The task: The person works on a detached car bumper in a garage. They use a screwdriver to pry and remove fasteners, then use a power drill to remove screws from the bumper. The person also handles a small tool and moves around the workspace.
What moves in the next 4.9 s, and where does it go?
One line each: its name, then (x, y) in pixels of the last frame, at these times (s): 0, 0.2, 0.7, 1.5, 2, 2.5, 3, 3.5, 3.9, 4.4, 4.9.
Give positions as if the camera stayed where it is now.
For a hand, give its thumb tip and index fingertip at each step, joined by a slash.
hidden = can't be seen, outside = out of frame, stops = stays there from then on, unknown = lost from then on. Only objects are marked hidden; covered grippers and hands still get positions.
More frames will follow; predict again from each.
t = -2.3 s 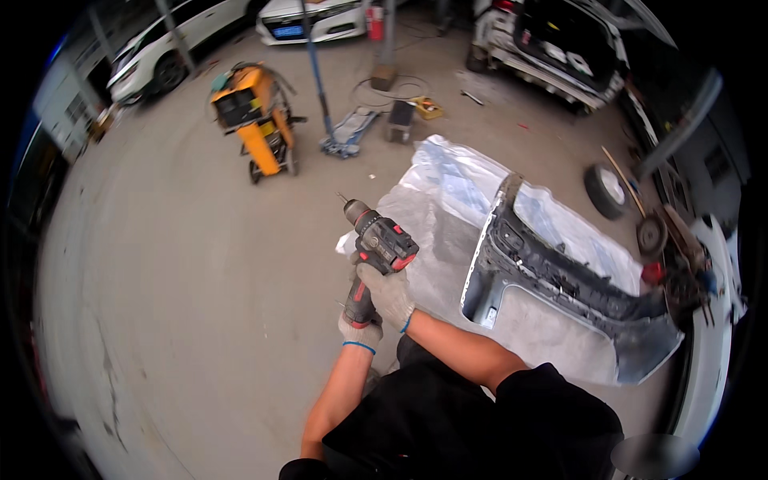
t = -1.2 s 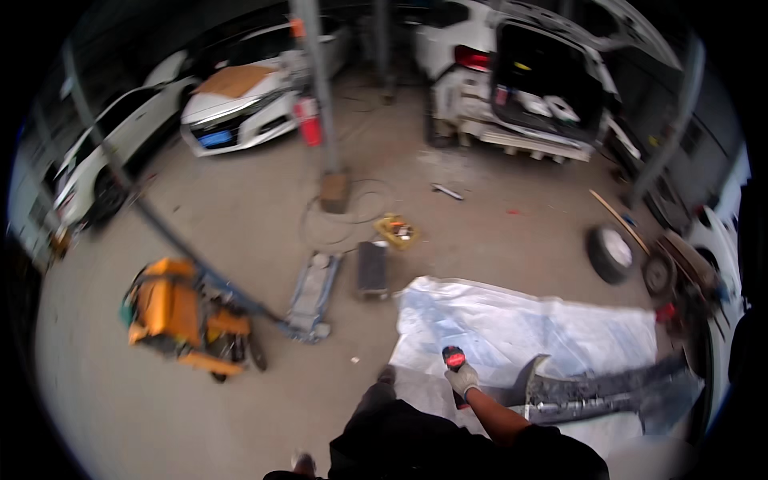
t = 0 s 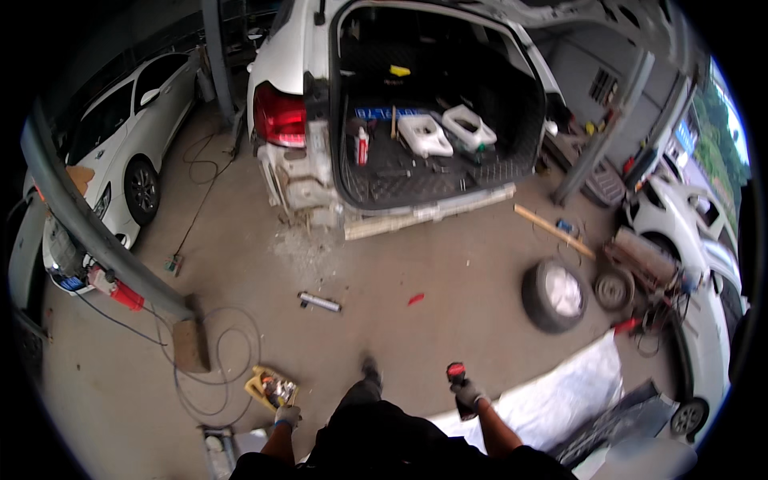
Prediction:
red and black cordless drill: (460, 386) (455, 277) (403, 141) (404, 127) hidden hidden hidden hidden hidden hidden hidden
small blue-handled screwdriver: hidden hidden hidden (326, 373) (248, 421) (189, 449) (150, 464) (135, 470) hidden hidden hidden
left hand: (296, 415)/(298, 417) (312, 350)/(313, 353) (376, 397)/(380, 401) (339, 367)/(340, 372) (382, 474)/(385, 471) (322, 446)/(328, 444) (146, 458)/(153, 461) (137, 464)/(139, 465) unknown
right hand: (452, 390)/(458, 388) (449, 298)/(460, 287) (408, 161)/(410, 147) (358, 227)/(357, 228) (314, 275)/(317, 275) (227, 327)/(232, 327) (97, 377)/(102, 381) (132, 319)/(137, 318) (126, 368)/(131, 370) (55, 330)/(58, 331) (72, 344)/(74, 344)

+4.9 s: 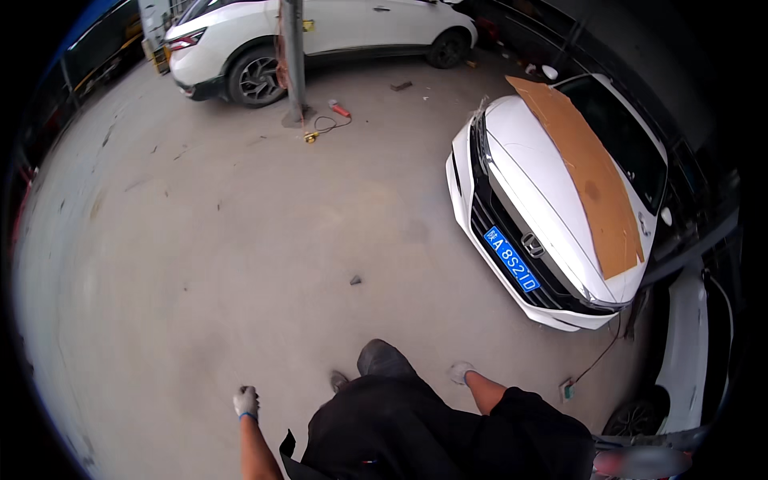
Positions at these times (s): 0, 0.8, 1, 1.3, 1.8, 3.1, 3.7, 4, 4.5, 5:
small blue-handled screwdriver: hidden (240, 285) (245, 237) (251, 162) hidden hidden hidden hidden (389, 74) (392, 70)
strip of clear tape: hidden (476, 109) (476, 109) (476, 109) (476, 109) (476, 109) (481, 125) (478, 123) (479, 119) (475, 133)
left hand: (252, 390)/(253, 392) (249, 283)/(251, 289) (252, 240)/(253, 245) (256, 166)/(255, 170) (285, 140)/(282, 143) (370, 81)/(367, 80) (368, 75)/(365, 76) (385, 73)/(381, 73) (389, 76)/(385, 77) (391, 72)/(387, 73)
right hand: (446, 373)/(450, 376) (341, 162)/(344, 167) (341, 167)/(343, 171) (405, 215)/(405, 221) (383, 166)/(382, 172) (446, 125)/(452, 133) (476, 128)/(477, 133) (468, 127)/(467, 131) (495, 121)/(494, 125) (465, 128)/(465, 134)

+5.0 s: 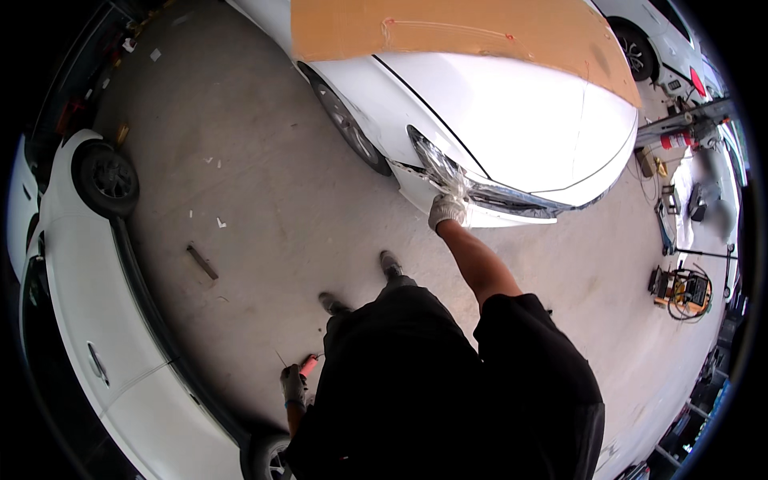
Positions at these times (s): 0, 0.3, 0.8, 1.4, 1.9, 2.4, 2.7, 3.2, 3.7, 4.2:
small blue-handled screwdriver: (283, 362) (287, 358) (273, 324) (300, 312) (322, 302) (426, 296) (481, 295) (546, 258) (490, 326) (527, 289)
strip of clear tape: (456, 187) (452, 195) (449, 211) stops
left hand: (295, 365)/(299, 370) (298, 363)/(300, 369) (283, 329)/(283, 332) (274, 323)/(273, 327) (330, 308)/(325, 314) (424, 311)/(413, 311) (480, 305)/(470, 305) (543, 272)/(532, 273) (496, 330)/(489, 340) (532, 298)/(530, 302)
right hand: (434, 202)/(440, 201) (430, 222)/(433, 219) (396, 266)/(404, 261) (434, 342)/(435, 342) (467, 356)/(466, 351) (489, 403)/(485, 403) (493, 403)/(488, 403) (554, 379)/(550, 379) (591, 344)/(589, 345) (581, 328)/(580, 330)

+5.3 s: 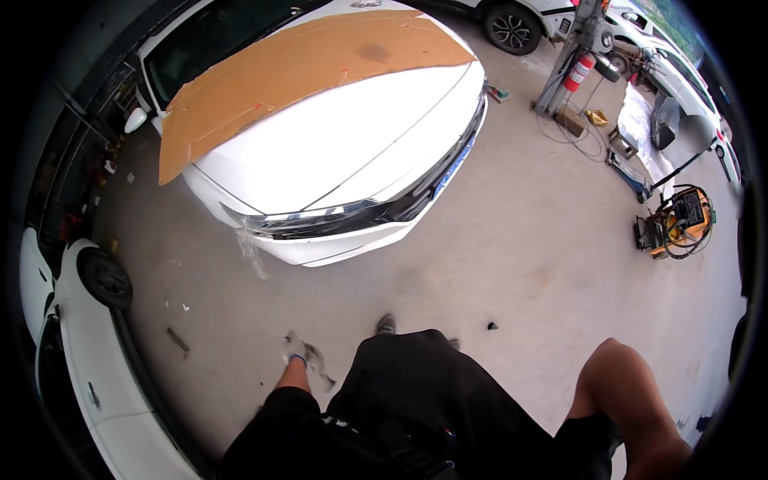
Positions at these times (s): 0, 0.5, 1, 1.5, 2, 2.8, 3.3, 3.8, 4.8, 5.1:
small blue-handled screwdriver: hidden (303, 313) (316, 295) (402, 256) hidden hidden hidden (629, 235) (668, 247) (676, 250)
grey work glove with blue cuff: (317, 362) (337, 332) (328, 331) (392, 287) hidden hidden hidden (628, 247) hidden hidden
left hand: (291, 329)/(296, 336) (309, 308)/(318, 319) (325, 300)/(322, 309) (401, 267)/(395, 267) (534, 270)/(526, 273) (600, 230)/(596, 235) (611, 241)/(609, 248) (629, 243)/(629, 248) (660, 243)/(658, 245) (676, 253)/(673, 254)

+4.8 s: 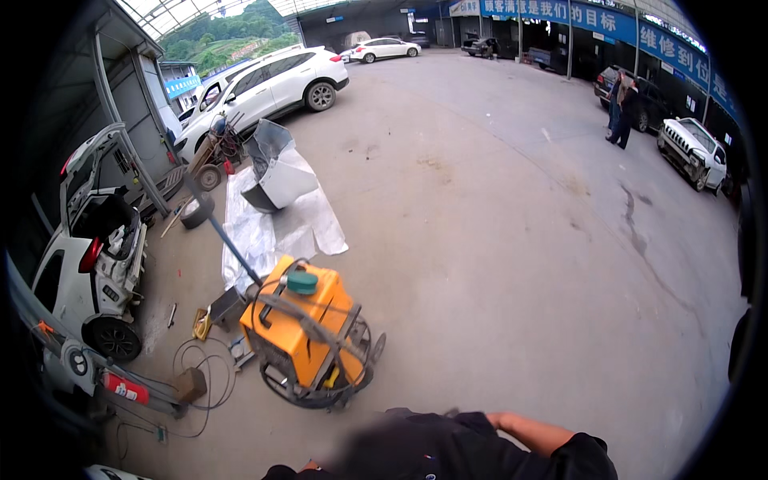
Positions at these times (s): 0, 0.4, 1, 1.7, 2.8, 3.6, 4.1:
small blue-handled screwdriver: (353, 433) (381, 372) (384, 264) (380, 236) (330, 129) hidden hidden
grey work glove with blue cuff: hidden hidden (397, 277) (397, 238) (348, 125) (330, 110) (316, 120)
left hand: (339, 447)/(341, 452) (385, 382)/(383, 388) (394, 270)/(396, 275) (389, 236)/(393, 240) (336, 127)/(338, 129) (326, 109)/(327, 113) (311, 120)/(313, 122)
right hand: (464, 432)/(461, 427) (467, 361)/(463, 361) (439, 248)/(436, 250) (427, 186)/(421, 191) (351, 120)/(351, 123) (328, 109)/(327, 110) (325, 76)/(324, 75)

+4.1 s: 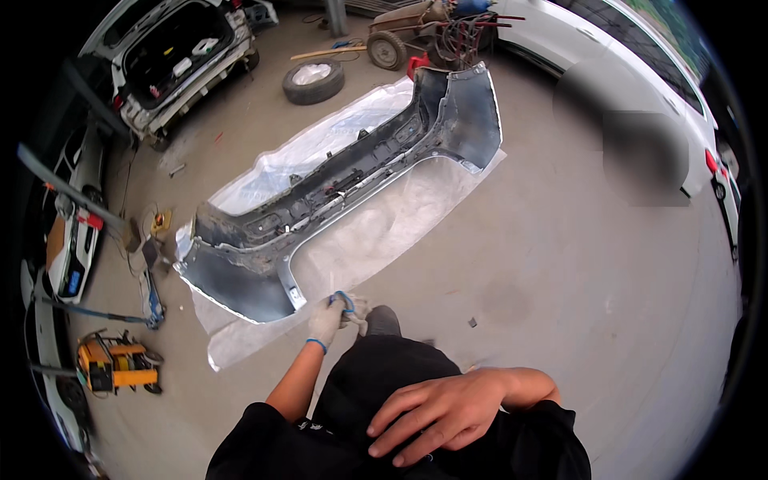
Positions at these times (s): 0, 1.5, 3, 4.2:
small blue-handled screwdriver: hidden (392, 149) (324, 186) (348, 238)
grey work glove with blue cuff: (354, 312) (411, 150) (308, 192) hidden
black wiring harness: (340, 190) (340, 190) (340, 190) (311, 209)
left hand: (340, 298)/(345, 305) (401, 147)/(403, 153) (328, 186)/(327, 191) (308, 232)/(303, 226)
right hand: (430, 441)/(402, 453) (406, 149)/(405, 147) (302, 196)/(302, 201) (317, 207)/(316, 205)

